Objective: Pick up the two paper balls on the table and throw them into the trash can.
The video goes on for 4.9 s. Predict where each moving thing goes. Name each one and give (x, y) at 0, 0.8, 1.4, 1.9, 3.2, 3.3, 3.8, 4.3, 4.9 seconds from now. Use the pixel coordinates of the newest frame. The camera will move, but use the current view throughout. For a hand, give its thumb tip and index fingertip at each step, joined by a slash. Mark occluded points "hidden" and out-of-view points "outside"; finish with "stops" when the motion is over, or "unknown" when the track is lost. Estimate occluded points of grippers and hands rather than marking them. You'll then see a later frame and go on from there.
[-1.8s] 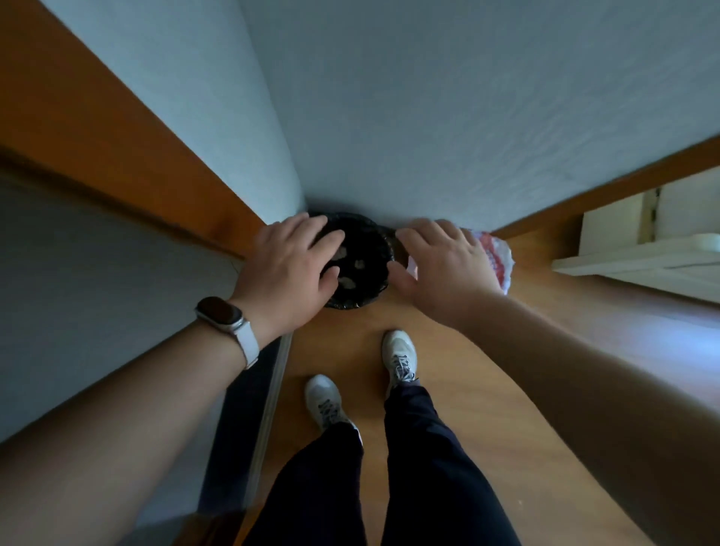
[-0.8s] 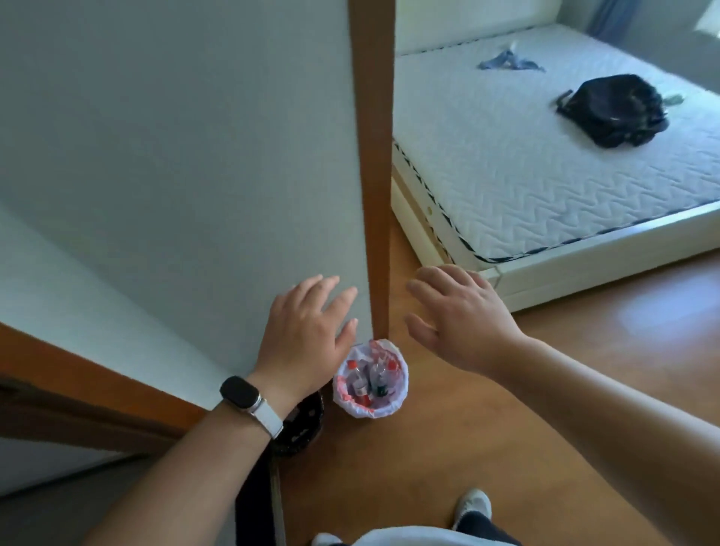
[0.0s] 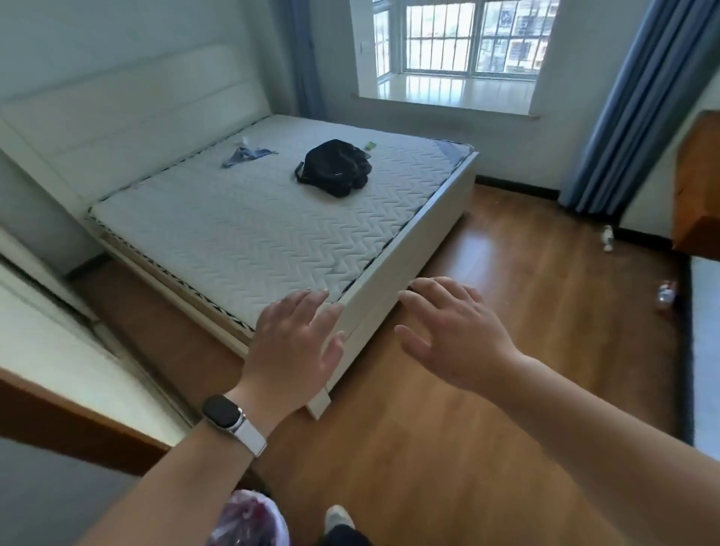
left hand: (336, 335)/(335, 309) (377, 194)/(381, 182) (460, 162)/(465, 152) (563, 120)/(567, 112) (602, 68)/(609, 65) (615, 63)/(621, 60) (694, 46)/(701, 44) outside outside
right hand: (402, 329)/(407, 299) (425, 186)/(440, 175) (511, 154)/(524, 151) (618, 115)/(629, 119) (642, 67)/(654, 71) (652, 62)/(662, 68) outside outside outside

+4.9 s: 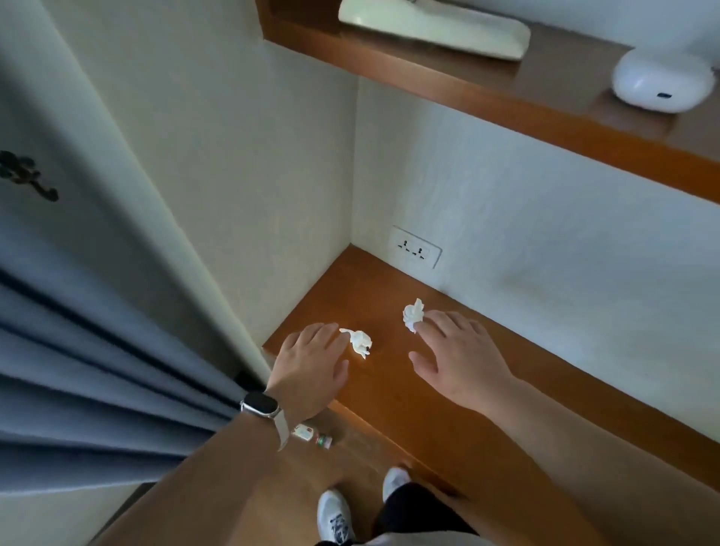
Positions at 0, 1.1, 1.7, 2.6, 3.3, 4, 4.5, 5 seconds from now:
crumpled white paper ball: (359, 342) (359, 352) (384, 357) outside outside hidden hidden hidden
crumpled white paper ball: (413, 314) (419, 342) (459, 362) outside hidden hidden hidden hidden
left hand: (347, 358)/(348, 335) (354, 353)/(360, 338) (388, 368)/(385, 345) outside outside unknown
right hand: (411, 350)/(415, 328) (419, 345)/(417, 335) (454, 370)/(456, 353) outside unknown

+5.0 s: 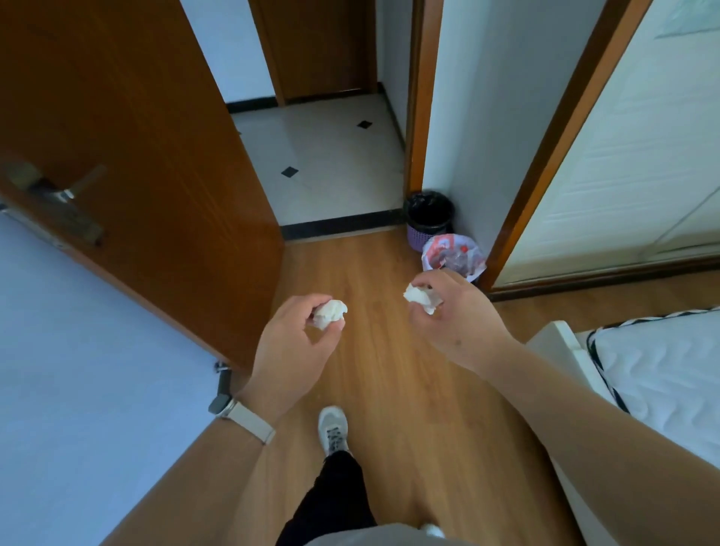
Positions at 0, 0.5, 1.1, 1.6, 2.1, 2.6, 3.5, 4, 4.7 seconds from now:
crumpled white paper ball: (328, 313) (300, 202) (323, 158) (364, 116) (402, 119) (413, 134) (423, 217) (430, 221) (430, 221)
crumpled white paper ball: (421, 297) (374, 195) (372, 165) (414, 125) (438, 132) (438, 141) (432, 224) stops
left hand: (339, 322)/(333, 300) (292, 188)/(291, 175) (324, 137)/(322, 130) (367, 90)/(367, 84) (402, 92)/(405, 89) (414, 107)/(416, 105) (426, 200)/(431, 199) (422, 193)/(428, 193) (431, 111)/(442, 108)
right hand: (412, 305)/(412, 285) (350, 182)/(353, 169) (359, 146)/(362, 139) (406, 103)/(408, 96) (431, 103)/(436, 100) (434, 113)/(439, 113) (431, 209)/(435, 207) (431, 206)/(437, 207) (443, 114)/(454, 118)

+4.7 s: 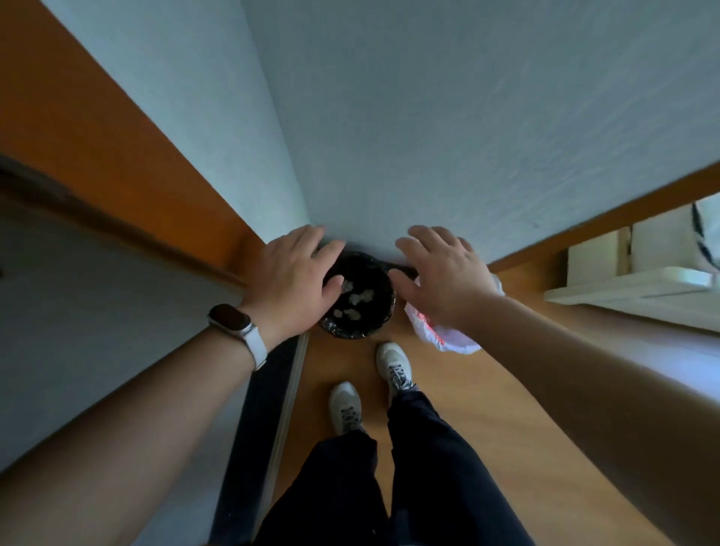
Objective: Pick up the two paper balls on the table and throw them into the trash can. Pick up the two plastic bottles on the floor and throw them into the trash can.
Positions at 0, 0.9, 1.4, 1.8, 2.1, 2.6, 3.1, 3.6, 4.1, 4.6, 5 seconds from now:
left hand: (335, 278)/(333, 242) outside unknown

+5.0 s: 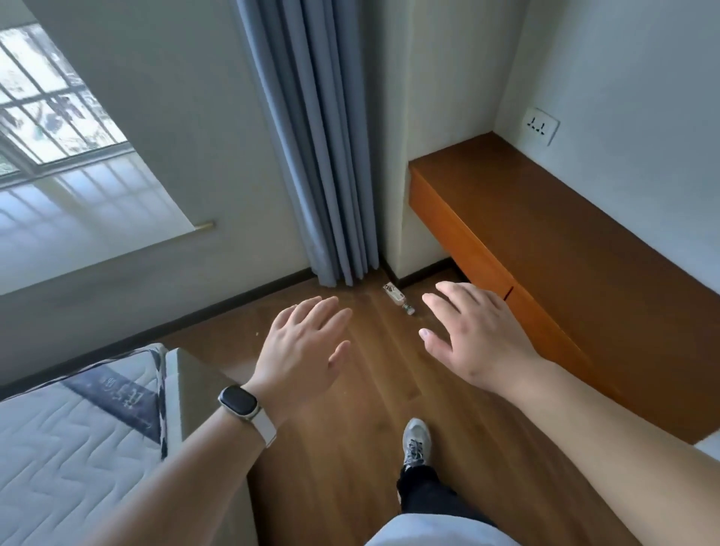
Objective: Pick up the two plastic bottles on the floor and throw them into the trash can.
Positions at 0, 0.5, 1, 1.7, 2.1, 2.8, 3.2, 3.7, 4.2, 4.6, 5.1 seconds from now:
clear bottle with white cap and green neck label: (398, 297) (398, 297) (398, 297) (398, 297) (398, 297) (400, 303) (426, 309) (428, 308) (406, 301) (379, 281) (343, 219)
clear bottle with red cap and red label: (493, 333) (493, 333) (493, 333) (493, 333) (493, 333) (493, 333) (490, 328) (491, 332) (443, 326) (419, 297) (393, 226)
left hand: (342, 345)/(341, 317) (380, 238)/(378, 222) (384, 214)/(385, 205) (369, 259)/(371, 250) (392, 295)/(393, 287) (402, 308)/(407, 297) (432, 315)/(431, 305) (433, 312)/(432, 301) (415, 299)/(407, 294) (387, 276)/(378, 276) (350, 212)/(341, 214)
right hand: (426, 330)/(432, 303) (440, 227)/(442, 216) (424, 212)/(430, 207) (403, 257)/(410, 253) (418, 294)/(424, 287) (442, 318)/(449, 312) (474, 327)/(486, 317) (477, 327)/(489, 321) (432, 319)/(441, 314) (406, 288)/(417, 281) (375, 213)/(389, 204)

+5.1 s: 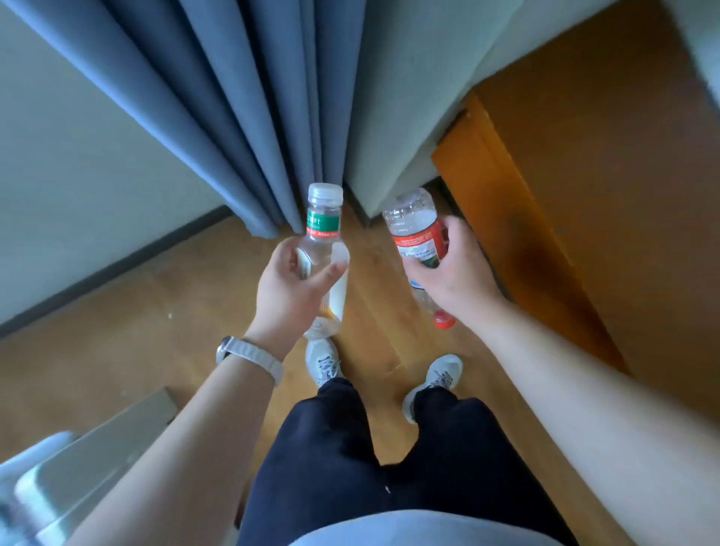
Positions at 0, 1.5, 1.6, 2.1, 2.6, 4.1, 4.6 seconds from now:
clear bottle with white cap and green neck label: (322, 265) hidden hidden hidden hidden hidden outside
clear bottle with red cap and red label: (422, 253) hidden hidden outside hidden outside outside

